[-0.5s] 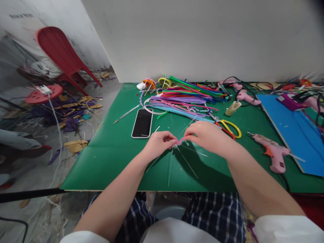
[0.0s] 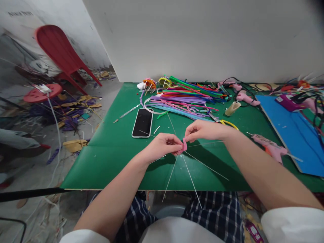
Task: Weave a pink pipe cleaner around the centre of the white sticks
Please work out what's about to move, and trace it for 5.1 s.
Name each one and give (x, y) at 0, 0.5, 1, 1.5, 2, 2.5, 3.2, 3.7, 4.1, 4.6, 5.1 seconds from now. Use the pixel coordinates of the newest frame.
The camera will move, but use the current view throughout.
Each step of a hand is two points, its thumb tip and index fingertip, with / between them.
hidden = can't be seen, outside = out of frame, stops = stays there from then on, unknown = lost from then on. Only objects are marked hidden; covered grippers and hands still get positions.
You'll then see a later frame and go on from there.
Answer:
star of thin white sticks: (181, 150) (180, 139) (176, 138) (175, 135) (173, 134) (173, 133) (175, 130) (174, 136) (172, 135) (170, 136) (173, 140)
pink pipe cleaner: (184, 146) (181, 138) (177, 136) (176, 135) (177, 135) (177, 134) (176, 130) (175, 136) (176, 135) (176, 132) (179, 137)
left hand: (184, 147)/(184, 148) (182, 138)/(180, 137) (179, 134)/(177, 133) (177, 132)/(175, 131) (176, 129)/(173, 130) (175, 129)/(174, 128) (178, 132)/(176, 123) (176, 136)/(176, 131) (176, 133)/(173, 133) (175, 132)/(171, 132) (177, 137)/(176, 137)
right hand: (188, 141)/(188, 143) (180, 137)/(181, 139) (181, 137)/(182, 140) (179, 132)/(175, 128) (178, 132)/(176, 132) (177, 133)/(175, 131) (179, 130)/(179, 129) (177, 134)/(177, 134) (178, 137)/(175, 131) (185, 131)/(184, 133) (188, 137)/(188, 140)

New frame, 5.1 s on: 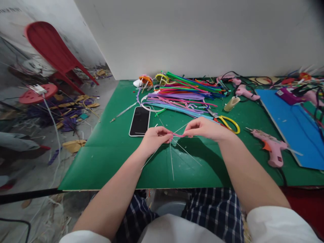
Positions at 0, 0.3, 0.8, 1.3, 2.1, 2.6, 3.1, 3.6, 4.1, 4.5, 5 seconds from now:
star of thin white sticks: (170, 138) (171, 139) (170, 136) (171, 139) (181, 146) (178, 137) (171, 131) stops
pink pipe cleaner: (176, 136) (176, 136) (173, 134) (171, 139) (182, 142) (179, 134) (173, 128) (172, 130) (172, 130) (172, 129) (174, 131)
left hand: (174, 136)/(173, 135) (176, 136)/(174, 135) (175, 133)/(171, 130) (176, 137)/(174, 134) (184, 145)/(184, 142) (180, 136)/(178, 134) (172, 128)/(169, 126) (175, 130)/(171, 129) stops
right hand: (185, 135)/(185, 138) (187, 137)/(188, 141) (183, 138)/(182, 142) (172, 139)/(173, 142) (183, 132)/(184, 136) (178, 127)/(178, 130) (178, 124)/(179, 128) (175, 129)/(170, 127) (176, 130)/(172, 128) (175, 130)/(174, 128) (175, 133)/(174, 130)

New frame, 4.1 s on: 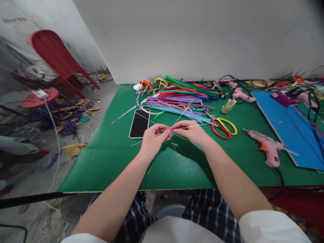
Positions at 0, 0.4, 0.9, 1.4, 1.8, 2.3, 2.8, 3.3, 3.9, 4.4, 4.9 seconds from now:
star of thin white sticks: (170, 132) (170, 132) (169, 133) (169, 133) (169, 133) (169, 133) (168, 135) (167, 135) (170, 137) (172, 144) (173, 145)
pink pipe cleaner: (170, 131) (171, 130) (172, 133) (172, 133) (172, 133) (171, 134) (170, 136) (169, 135) (171, 136) (176, 141) (177, 144)
left hand: (172, 129)/(170, 129) (173, 129)/(171, 129) (172, 129)/(170, 130) (171, 129)/(171, 129) (171, 129)/(171, 130) (172, 130)/(171, 131) (172, 130)/(170, 131) (170, 130)/(169, 129) (173, 137)/(175, 136) (178, 140)/(178, 140) (178, 141)/(178, 142)
right hand: (174, 131)/(170, 129) (173, 131)/(172, 129) (173, 134)/(172, 131) (174, 134)/(172, 133) (176, 133)/(174, 133) (177, 134)/(171, 134) (179, 141)/(170, 137) (175, 137)/(172, 138) (174, 134)/(173, 137) (182, 136)/(185, 140) (187, 142)/(188, 147)

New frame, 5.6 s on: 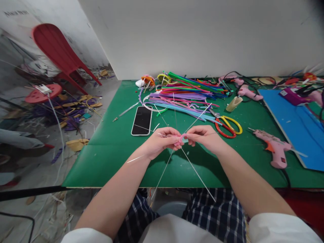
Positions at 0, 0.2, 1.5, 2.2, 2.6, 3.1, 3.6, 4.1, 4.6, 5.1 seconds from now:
star of thin white sticks: (179, 142) (180, 139) (177, 133) (180, 134) (180, 135) (179, 134) (178, 132) (183, 131) (179, 135) (180, 135)
pink pipe cleaner: (181, 140) (181, 138) (179, 131) (180, 133) (180, 134) (180, 133) (179, 131) (183, 130) (180, 134) (181, 134)
left hand: (181, 139)/(180, 137) (181, 136)/(180, 135) (180, 129)/(180, 131) (183, 133)/(182, 133) (183, 133)/(181, 133) (182, 132)/(180, 131) (181, 129)/(180, 129) (180, 134)/(184, 128) (182, 132)/(180, 133) (184, 132)/(181, 130)
right hand: (187, 137)/(185, 138) (186, 135)/(185, 138) (188, 130)/(185, 125) (183, 133)/(182, 133) (183, 133)/(183, 134) (183, 135)/(182, 134) (182, 135)/(181, 131) (187, 130)/(186, 127) (182, 134)/(181, 133) (184, 134)/(183, 132)

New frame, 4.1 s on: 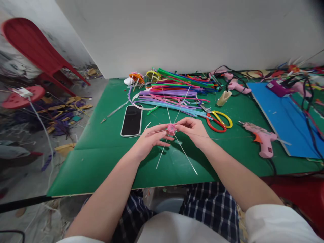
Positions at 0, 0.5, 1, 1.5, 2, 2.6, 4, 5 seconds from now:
star of thin white sticks: (172, 129) (168, 133) (169, 133) (169, 132) (165, 133) (149, 140) (148, 135) (158, 146)
pink pipe cleaner: (172, 128) (169, 133) (170, 132) (172, 129) (167, 130) (151, 139) (153, 130) (164, 139)
left hand: (168, 132)/(173, 125) (171, 130)/(169, 131) (172, 130)/(170, 128) (169, 135)/(172, 130) (166, 134)/(167, 125) (154, 142)/(155, 135) (147, 141)/(150, 133) (157, 148)/(163, 143)
right hand: (176, 127)/(175, 125) (171, 133)/(170, 132) (173, 132)/(172, 130) (180, 132)/(176, 126) (218, 141)/(206, 130) (167, 147)/(154, 141) unknown

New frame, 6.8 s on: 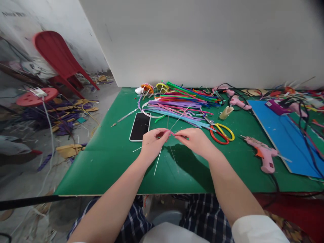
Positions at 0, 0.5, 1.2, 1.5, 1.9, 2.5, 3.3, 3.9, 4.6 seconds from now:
star of thin white sticks: (167, 134) (169, 136) (172, 143) (175, 148) (169, 138) (168, 133) (172, 130) (170, 139) (171, 141)
pink pipe cleaner: (171, 133) (171, 135) (175, 140) (178, 146) (170, 137) (169, 132) (172, 128) (170, 138) (171, 140)
left hand: (170, 132)/(170, 132) (170, 133)/(170, 133) (177, 140)/(176, 142) (179, 145)/(179, 148) (171, 133)/(172, 133) (170, 129)/(169, 129) (175, 135)/(174, 126) (172, 140)/(173, 138) (174, 141)/(171, 138)
right hand: (176, 137)/(173, 138) (174, 136)/(174, 138) (179, 136)/(179, 139) (183, 144)/(184, 145) (175, 137)/(176, 140) (172, 137)/(170, 129) (175, 131)/(175, 128) (173, 139)/(171, 137) (173, 140)/(172, 139)

